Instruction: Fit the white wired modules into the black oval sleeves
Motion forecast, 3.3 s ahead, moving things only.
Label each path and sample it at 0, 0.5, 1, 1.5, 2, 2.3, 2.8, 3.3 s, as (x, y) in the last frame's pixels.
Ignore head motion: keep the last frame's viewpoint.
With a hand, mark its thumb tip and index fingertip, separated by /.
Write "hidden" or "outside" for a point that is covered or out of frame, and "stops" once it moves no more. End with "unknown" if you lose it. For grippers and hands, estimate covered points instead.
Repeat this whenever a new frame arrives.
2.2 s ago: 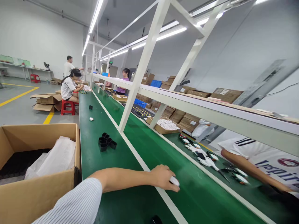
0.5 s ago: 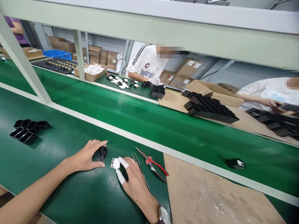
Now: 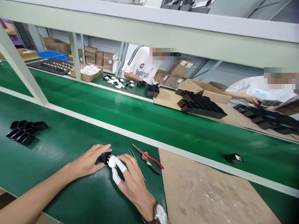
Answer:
metal tweezers: (135, 162) (135, 162) (135, 162) (135, 162) (123, 161) (118, 163) (116, 163) (127, 156)
left hand: (105, 162)/(111, 145) (105, 163)/(113, 146) (106, 166)/(114, 148) (106, 166)/(113, 147) (107, 166)/(108, 162) (106, 166)/(109, 154) (106, 166)/(109, 157) (106, 167)/(111, 160)
right hand: (118, 168)/(114, 158) (118, 168)/(112, 160) (115, 169)/(112, 160) (115, 167)/(114, 157) (131, 168)/(125, 161) (127, 170)/(120, 167) (126, 171)/(119, 171) (132, 160)/(128, 154)

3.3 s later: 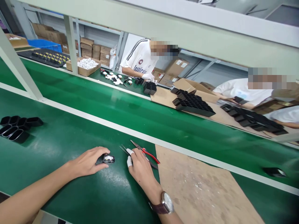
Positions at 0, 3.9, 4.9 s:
white wired module: (108, 158) (139, 119) (139, 119)
black oval sleeve: (106, 160) (138, 122) (138, 122)
metal tweezers: (127, 152) (132, 160) (129, 150)
black oval sleeve: hidden (89, 143) (96, 147)
left hand: (107, 164)/(111, 156) (94, 149)/(97, 133) (100, 152)/(104, 139)

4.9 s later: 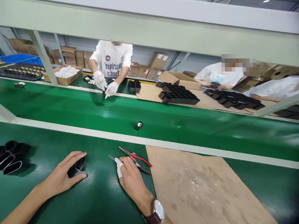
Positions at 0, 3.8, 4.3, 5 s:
metal tweezers: (115, 161) hidden hidden (126, 166)
black oval sleeve: (78, 166) hidden hidden (69, 170)
white wired module: outside outside outside (67, 198)
left hand: (83, 170)/(86, 154) outside outside (73, 203)/(78, 179)

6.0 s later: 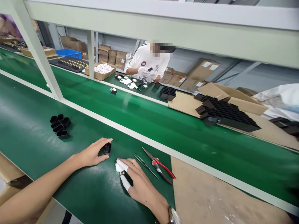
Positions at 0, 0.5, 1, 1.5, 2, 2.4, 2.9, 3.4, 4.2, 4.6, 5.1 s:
metal tweezers: (146, 166) (146, 166) (146, 166) (146, 166) (146, 166) (146, 166) (146, 166) (129, 168) (125, 168) (124, 168) (125, 164)
black oval sleeve: (107, 149) (108, 149) (114, 160) (117, 163) (119, 164) (119, 165) (113, 168) (114, 165) (112, 165) stops
white wired module: (119, 167) (118, 167) (123, 165) (125, 166) (127, 166) (125, 165) (118, 167) (117, 165) (115, 164) stops
left hand: (107, 156)/(113, 140) (108, 160)/(113, 141) (113, 165)/(119, 148) (112, 165)/(119, 147) (114, 168)/(119, 149) (114, 170)/(120, 151) stops
right hand: (124, 175)/(117, 160) (124, 174)/(118, 159) (127, 172)/(127, 162) (131, 174)/(125, 159) (126, 174)/(124, 161) (119, 176)/(119, 167) (122, 173)/(118, 163) (135, 171)/(128, 164) (130, 171)/(123, 167) (129, 171)/(125, 175) (132, 168)/(127, 169)

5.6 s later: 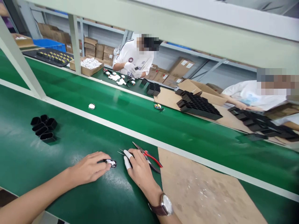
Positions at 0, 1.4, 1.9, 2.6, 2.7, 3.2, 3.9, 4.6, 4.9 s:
metal tweezers: (125, 154) (131, 150) (137, 157) stops
black oval sleeve: (109, 164) (117, 115) stops
white wired module: (111, 162) (117, 112) stops
white wired module: (92, 106) (126, 149) (116, 153) (115, 161) (115, 161) (118, 160) (116, 164) stops
black oval sleeve: (47, 138) (47, 138) (42, 137) (103, 153) (103, 152) (105, 153) (107, 161) stops
left hand: (107, 167)/(109, 170) (115, 150)/(124, 141) (52, 140)/(49, 138) (109, 163)/(108, 152) (107, 165)/(110, 146) (104, 159)/(111, 141) (109, 168)/(115, 155) (110, 167)/(117, 157) (110, 168)/(118, 156)
right hand: (128, 157)/(124, 152) (142, 162)/(135, 152) (118, 160)/(115, 149) (118, 170)/(119, 150) (119, 169)/(117, 151) (123, 164)/(120, 154) (121, 170)/(122, 157) (119, 171)/(118, 154) (118, 172)/(118, 159)

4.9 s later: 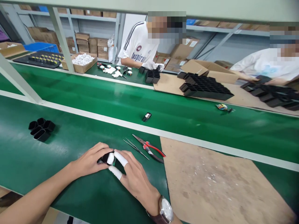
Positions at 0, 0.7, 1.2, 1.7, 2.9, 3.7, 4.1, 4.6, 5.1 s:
metal tweezers: (137, 149) (131, 145) (118, 155) (115, 154) (135, 157) (131, 145) (133, 146) (137, 155) (137, 155)
white wired module: (111, 159) (104, 153) (105, 155) (102, 157) (98, 154) (109, 122) (108, 103) (101, 104) (101, 104)
black oval sleeve: (105, 158) (99, 156) (100, 157) (97, 158) (94, 155) (108, 125) (108, 105) (101, 107) (101, 107)
black oval sleeve: (41, 135) (41, 135) (41, 135) (41, 135) (41, 135) (41, 135) (41, 135) (41, 135) (65, 137)
left hand: (108, 163)/(115, 151) (104, 160)/(112, 145) (105, 160)/(112, 143) (105, 161)/(112, 143) (105, 159)/(108, 162) (105, 124)/(102, 123) (102, 114)/(102, 113) (59, 146)/(59, 146) (64, 140)/(63, 143)
right hand: (115, 166)/(112, 154) (134, 151)/(129, 142) (126, 161)/(120, 162) (123, 160)/(117, 164) (115, 161)/(110, 156) (139, 154)/(130, 147) (140, 153)/(133, 147) (128, 164)/(116, 160) (127, 165)/(115, 159)

